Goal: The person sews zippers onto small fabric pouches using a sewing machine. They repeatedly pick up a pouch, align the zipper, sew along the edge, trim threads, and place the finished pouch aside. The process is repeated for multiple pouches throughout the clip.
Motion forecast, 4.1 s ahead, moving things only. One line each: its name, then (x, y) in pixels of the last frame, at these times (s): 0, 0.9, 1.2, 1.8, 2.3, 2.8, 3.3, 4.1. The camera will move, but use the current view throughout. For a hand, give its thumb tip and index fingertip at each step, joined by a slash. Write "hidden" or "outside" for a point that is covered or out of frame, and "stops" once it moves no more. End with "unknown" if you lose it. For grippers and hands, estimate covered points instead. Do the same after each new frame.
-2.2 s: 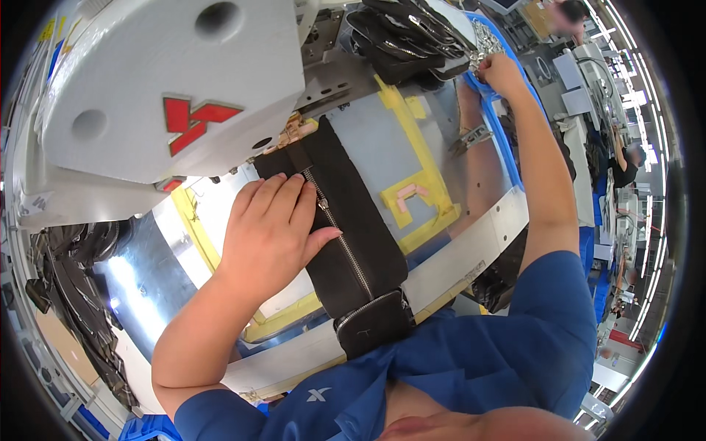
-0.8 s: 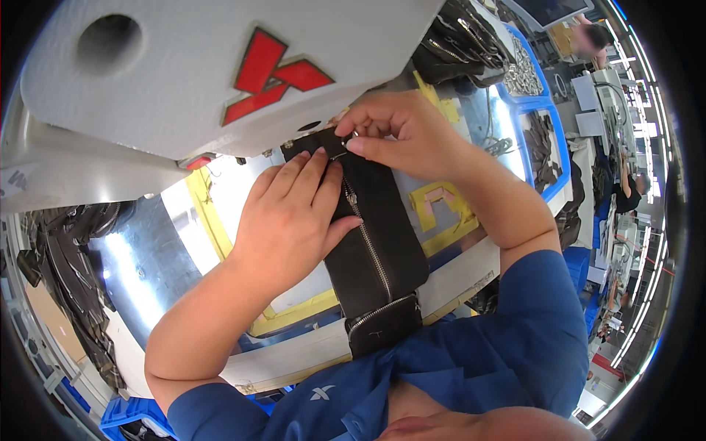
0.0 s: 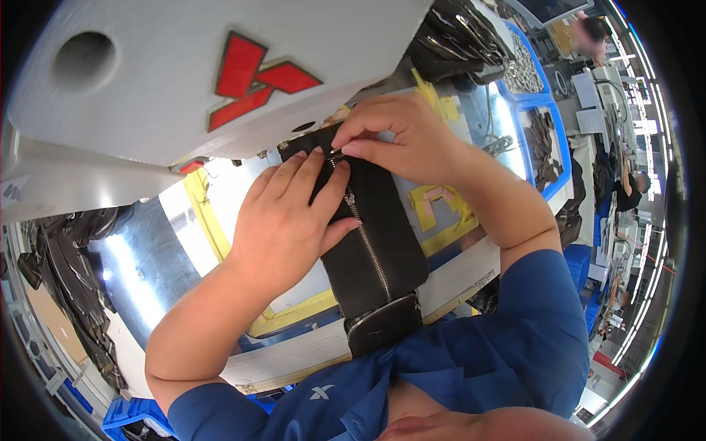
dark zippered fabric panel with rounded end pocket: (365, 232) (364, 231) (364, 234) (362, 235) (361, 238) (339, 240) (333, 240) (336, 245)
left hand: (349, 224)/(340, 165) (344, 227)/(330, 163) (345, 223)/(326, 157) (338, 222)/(321, 159) (335, 210)/(320, 156) (317, 200)/(293, 157) (310, 203)/(286, 157) (328, 226)/(290, 150)
right hand: (351, 149)/(342, 142) (332, 139)/(336, 128) (342, 141)/(336, 128) (349, 158)/(336, 141) (345, 153)/(334, 139) (322, 155)/(313, 143) (324, 165)/(314, 150) (325, 209)/(307, 139)

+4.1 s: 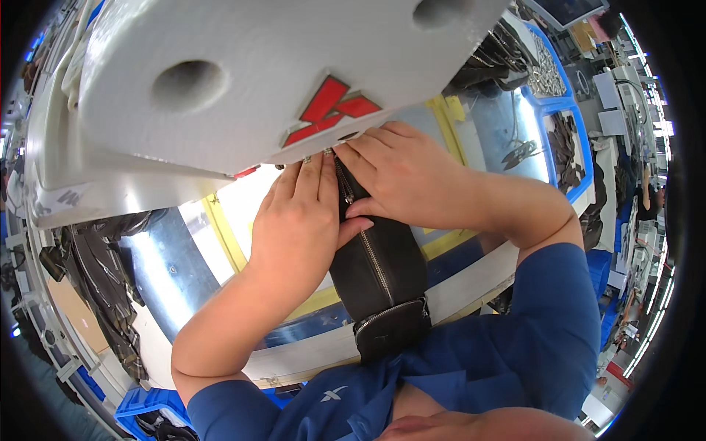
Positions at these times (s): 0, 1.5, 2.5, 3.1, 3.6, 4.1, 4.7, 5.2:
small metal ring: hidden hidden hidden hidden (333, 140) (317, 151) hidden hidden
rounded pouch piece with grey lining: hidden hidden hidden hidden hidden hidden (587, 45) (521, 34)
left hand: (361, 227)/(326, 153) (366, 246)/(315, 151) (364, 251)/(314, 147) (365, 252)/(315, 154) (368, 241)/(315, 143) (368, 242)/(313, 139) (363, 244)/(307, 144) (374, 250)/(330, 148)
right hand: (358, 210)/(342, 143) (347, 204)/(342, 140) (350, 210)/(337, 147) (355, 211)/(346, 166) (394, 243)/(405, 235) (508, 276)/(508, 267) unknown

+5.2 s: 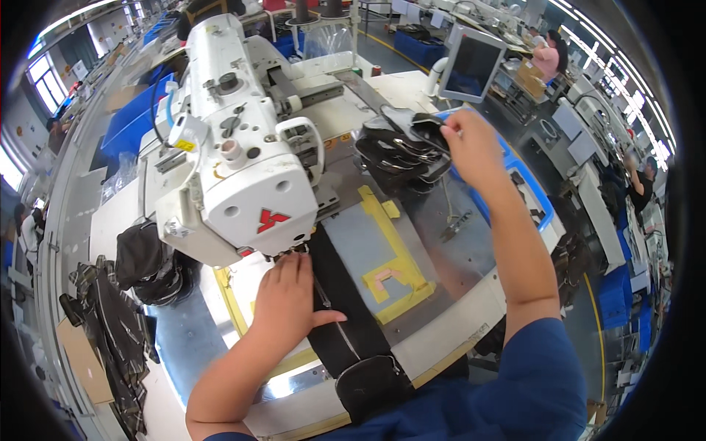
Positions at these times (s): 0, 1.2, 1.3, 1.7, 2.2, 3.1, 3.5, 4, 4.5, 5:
rounded pouch piece with grey lining: (425, 130) (339, 332) (340, 333) (337, 338) (336, 338) (309, 304) (299, 308) (280, 303) (291, 306) (302, 302)
left hand: (344, 324)/(301, 253) (301, 303)/(300, 292) (302, 304)/(300, 292) (306, 304)/(305, 295) (307, 302)/(305, 295) (280, 262)/(269, 253) (270, 263)/(259, 251) (262, 259)/(255, 247) (267, 261)/(256, 247) (270, 266)/(260, 252)
right hand: (439, 135)/(446, 132) (329, 295)/(321, 285) (329, 296)/(323, 288) (326, 300)/(327, 293) (322, 291)/(323, 288) (304, 247)/(316, 245) (300, 245)/(313, 244) (301, 245)/(305, 243) (303, 245)/(312, 241) (315, 241)/(317, 239)

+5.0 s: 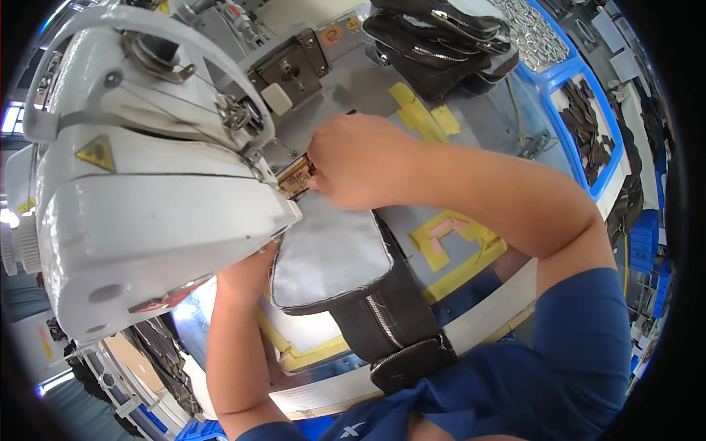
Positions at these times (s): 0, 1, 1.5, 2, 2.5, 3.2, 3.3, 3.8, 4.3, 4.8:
dark zippered fabric panel with rounded end pocket: (378, 312) (378, 312) (378, 312) (379, 307) (379, 308) (378, 306) (378, 307) (382, 307) (389, 306) (395, 298)
rounded pouch piece with grey lining: (330, 252) (335, 249) (339, 245) (355, 242) (351, 248) (344, 244) (344, 245) (345, 239) (341, 230) (345, 238)
left hand: (280, 219)/(262, 205) (279, 211)/(268, 196) (319, 315)/(294, 275) (325, 294)/(344, 231) (345, 296)/(340, 236) (347, 300)/(336, 237) (346, 300)/(334, 238) (355, 306)/(340, 237) (366, 313)/(358, 246) (403, 390)/(415, 378)
right hand: (333, 181)/(337, 175) (326, 182)/(343, 171) (332, 179)/(345, 171) (331, 176)/(345, 169) (332, 181)/(344, 174) (328, 182)/(342, 176) (326, 182)/(340, 176) (339, 174)/(343, 169) (336, 173)/(348, 164) (403, 272)/(388, 235)

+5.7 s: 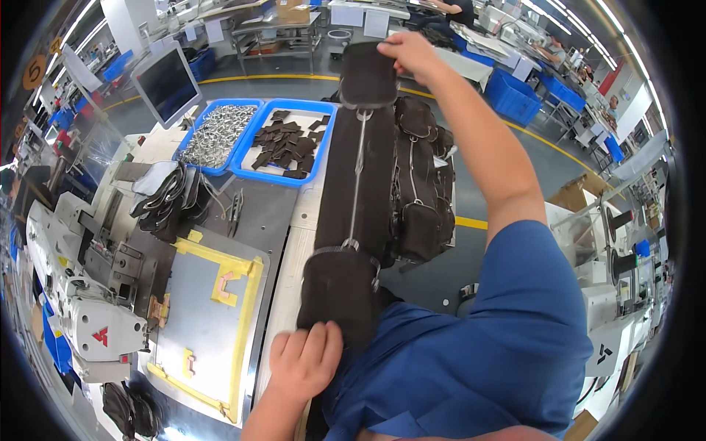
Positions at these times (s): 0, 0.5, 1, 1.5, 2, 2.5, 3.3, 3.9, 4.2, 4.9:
dark zippered fabric panel with plaid end: hidden hidden outside outside outside (199, 380) (201, 362) (200, 368) (207, 367) (207, 374)
left hand: (329, 339)/(332, 324) (266, 345)/(249, 334) outside outside outside (182, 419)/(181, 396) (219, 368)/(202, 357) (202, 386)/(176, 386) (211, 377)/(209, 371) (209, 390)/(211, 383)
right hand: (377, 45)/(382, 48) (346, 104)/(351, 101) (260, 225)/(259, 220) (248, 285)/(246, 277) (216, 365)/(234, 372) (225, 377)/(209, 379) (174, 363)/(174, 347) (189, 374)/(189, 355) (193, 370)/(196, 350) (188, 372)/(180, 359)

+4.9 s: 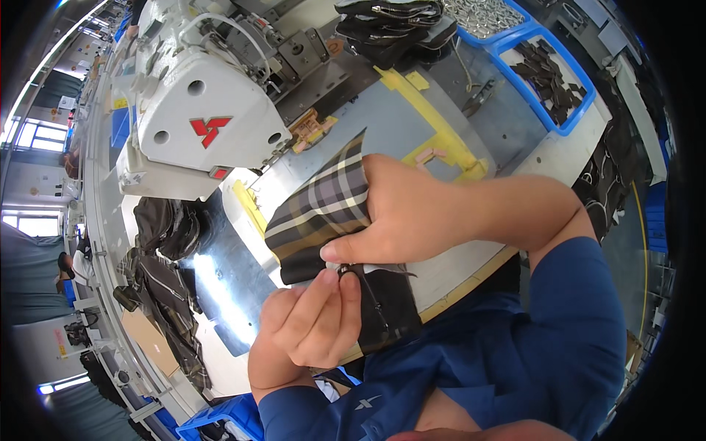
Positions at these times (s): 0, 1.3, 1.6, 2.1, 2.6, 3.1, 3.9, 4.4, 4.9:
dark zippered fabric panel with plaid end: (351, 262) (349, 283) (348, 290) (335, 291) (328, 284) (329, 283) (333, 267) (386, 229) (382, 213)
left hand: (330, 280)/(349, 278) (334, 294)/(336, 310) (323, 284)/(321, 298) (331, 331)/(293, 303) (318, 301)/(319, 297) (327, 294)/(321, 298) (340, 286)/(334, 281) (353, 202)/(321, 171) (373, 211)/(330, 151)
right hand: (330, 250)/(320, 219) (362, 274)/(348, 270) (358, 278)/(345, 267) (366, 291)/(368, 280) (366, 299)/(360, 291) (368, 303)/(363, 295) (361, 288)/(360, 280) (344, 154)/(350, 143) (337, 140)/(346, 123)

